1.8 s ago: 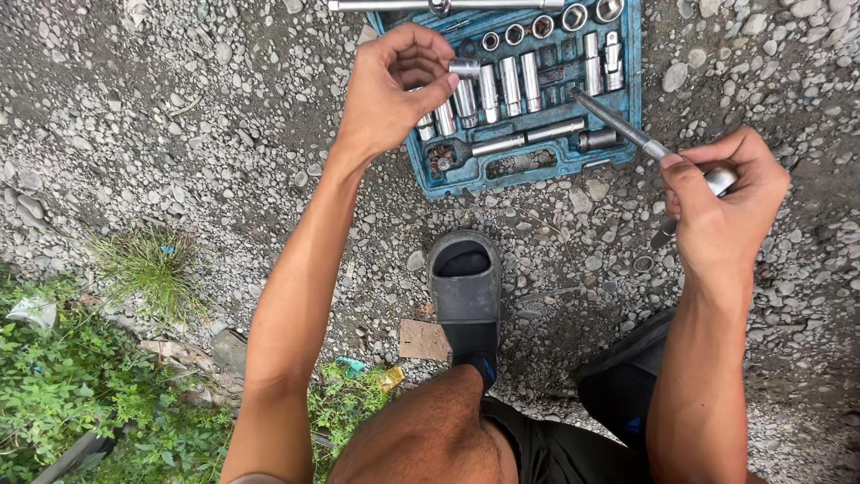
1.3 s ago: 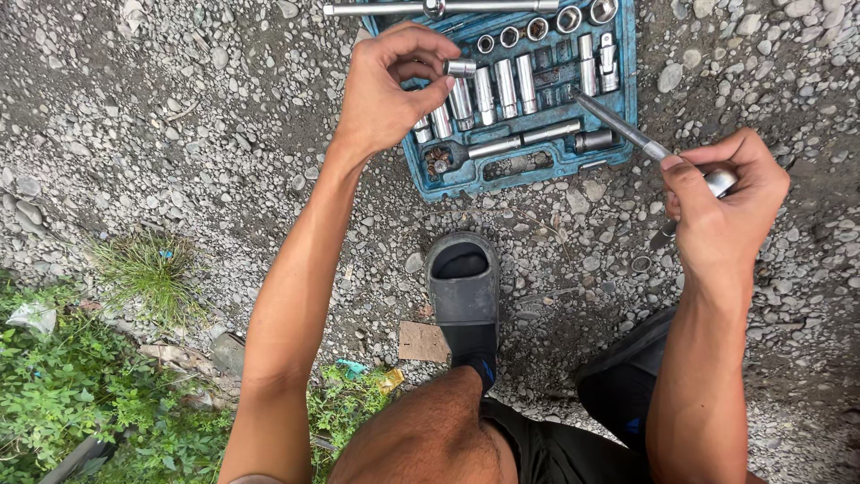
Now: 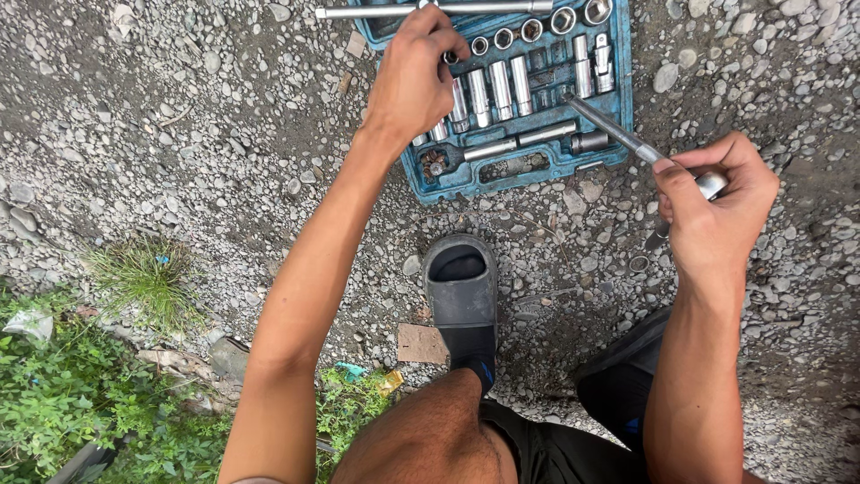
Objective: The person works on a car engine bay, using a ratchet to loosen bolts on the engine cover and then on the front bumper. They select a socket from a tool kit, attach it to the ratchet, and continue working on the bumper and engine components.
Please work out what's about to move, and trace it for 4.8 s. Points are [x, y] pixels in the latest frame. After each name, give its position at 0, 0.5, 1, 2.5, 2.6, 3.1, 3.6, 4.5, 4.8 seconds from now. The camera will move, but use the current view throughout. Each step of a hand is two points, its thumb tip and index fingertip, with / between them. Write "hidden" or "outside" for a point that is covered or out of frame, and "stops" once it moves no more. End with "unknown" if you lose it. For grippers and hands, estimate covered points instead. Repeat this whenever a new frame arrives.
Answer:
chrome ratchet with extension bar: [672, 167] [674, 169] [631, 249] [592, 246] [593, 245] [640, 195] [691, 149] [616, 142] [644, 123]
left hand: [434, 68]/[459, 53] [461, 72]/[470, 54] [568, 264]/[564, 273] [551, 260]/[527, 292] [552, 255]/[533, 289] [510, 205]/[527, 198] [455, 175]/[450, 175] [490, 168]/[499, 186] [501, 155]/[496, 167]
right hand: [663, 161]/[679, 174] [666, 166]/[680, 175] [621, 238]/[633, 240] [577, 254]/[589, 255] [577, 247]/[598, 251] [644, 181]/[656, 201] [702, 135]/[704, 158] [620, 125]/[639, 135] [658, 100]/[661, 111]

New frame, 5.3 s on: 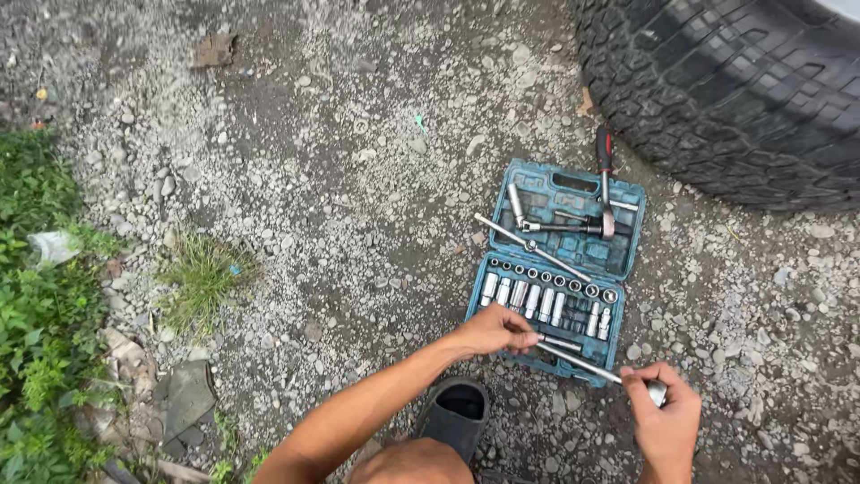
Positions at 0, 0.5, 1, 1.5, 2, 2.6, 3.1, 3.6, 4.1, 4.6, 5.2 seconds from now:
chrome ratchet with extension bar: [621, 380] [697, 365] hidden hidden hidden hidden hidden hidden hidden hidden hidden
left hand: [537, 339]/[535, 340] [566, 274]/[562, 289] unknown
right hand: [626, 371]/[629, 379] [712, 369]/[735, 383] unknown

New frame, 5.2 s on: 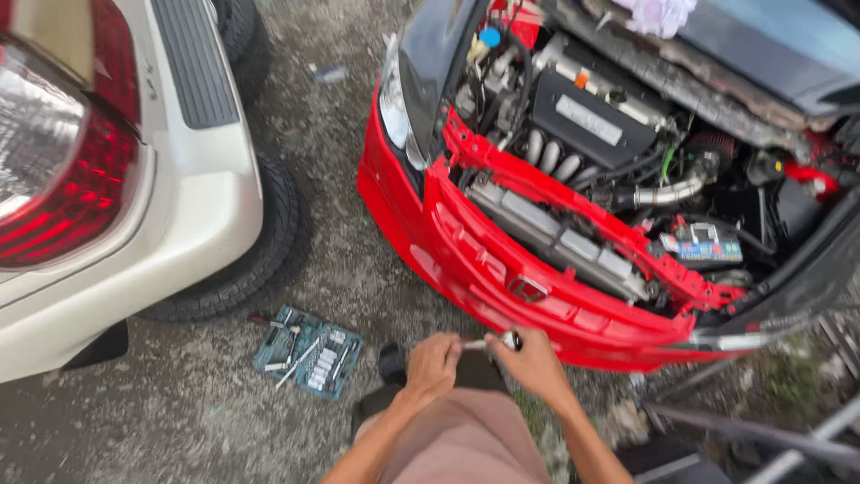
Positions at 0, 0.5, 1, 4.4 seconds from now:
chrome ratchet with extension bar: [492, 343] [481, 277] [495, 189] [404, 351]
left hand: [461, 347]/[459, 352] [461, 267]/[451, 285] [471, 186]/[462, 207] unknown
right hand: [488, 341]/[503, 353] [476, 271]/[488, 281] [492, 175]/[500, 188] [401, 351]/[403, 352]

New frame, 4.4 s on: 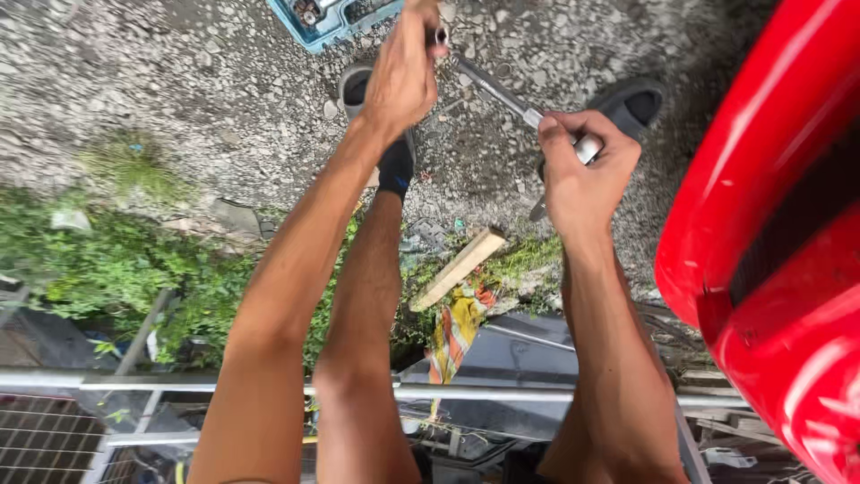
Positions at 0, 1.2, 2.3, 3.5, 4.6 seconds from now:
chrome ratchet with extension bar: [554, 130] hidden hidden outside hidden

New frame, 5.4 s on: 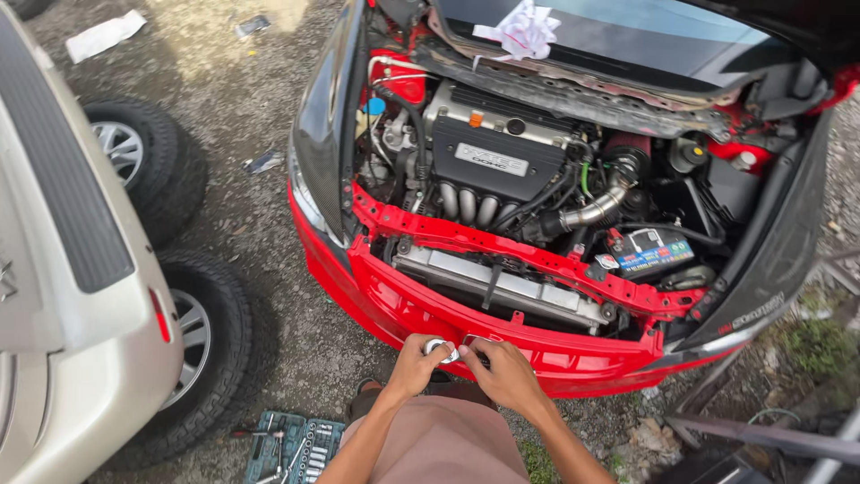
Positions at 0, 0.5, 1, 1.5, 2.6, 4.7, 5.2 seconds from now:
chrome ratchet with extension bar: [450, 354] [453, 368] [421, 380] [437, 372] [406, 368] outside [481, 464]
left hand: [450, 345]/[446, 360] [452, 364]/[450, 373] [437, 372]/[428, 387] [400, 355]/[407, 357] [407, 375]/[411, 394] unknown
right hand: [462, 350]/[470, 360] [464, 366]/[469, 379] [446, 387]/[453, 404] [494, 372]/[482, 397] [412, 376]/[428, 379] outside [475, 429]/[469, 426]

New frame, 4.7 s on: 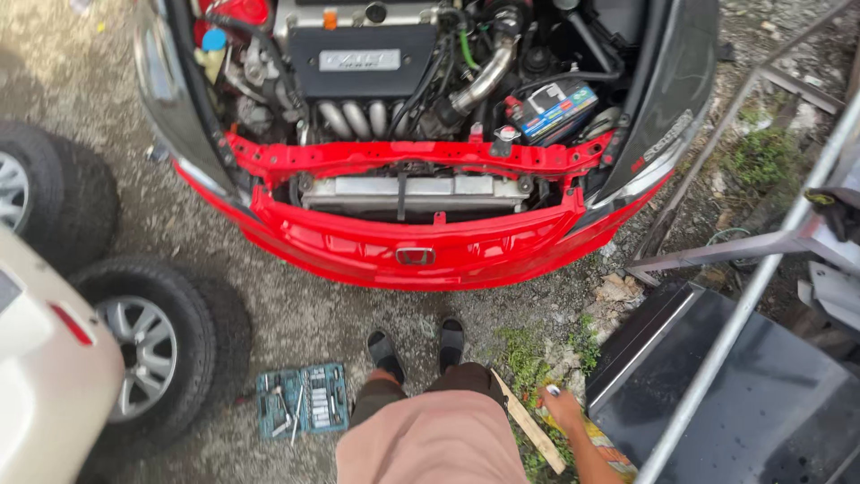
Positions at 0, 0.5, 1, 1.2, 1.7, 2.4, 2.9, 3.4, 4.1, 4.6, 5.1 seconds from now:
chrome ratchet with extension bar: [552, 393] [376, 361] [335, 357] [349, 369] [329, 395] hidden hidden [163, 301] hidden hidden hidden
silver ring wrench: hidden [376, 327] [350, 326] [365, 338] [435, 358] [263, 282] [168, 167] [160, 84] [239, 8] [242, 9] [248, 12]
right hand: [527, 372]/[543, 383] [390, 334]/[391, 332] [354, 337]/[357, 354] [367, 351]/[364, 353] [431, 358]/[437, 365] [266, 289]/[270, 294] [151, 152]/[147, 170] [142, 75]/[140, 82] [228, 2]/[228, 9] [233, 6]/[236, 11] [237, 13]/[238, 17]

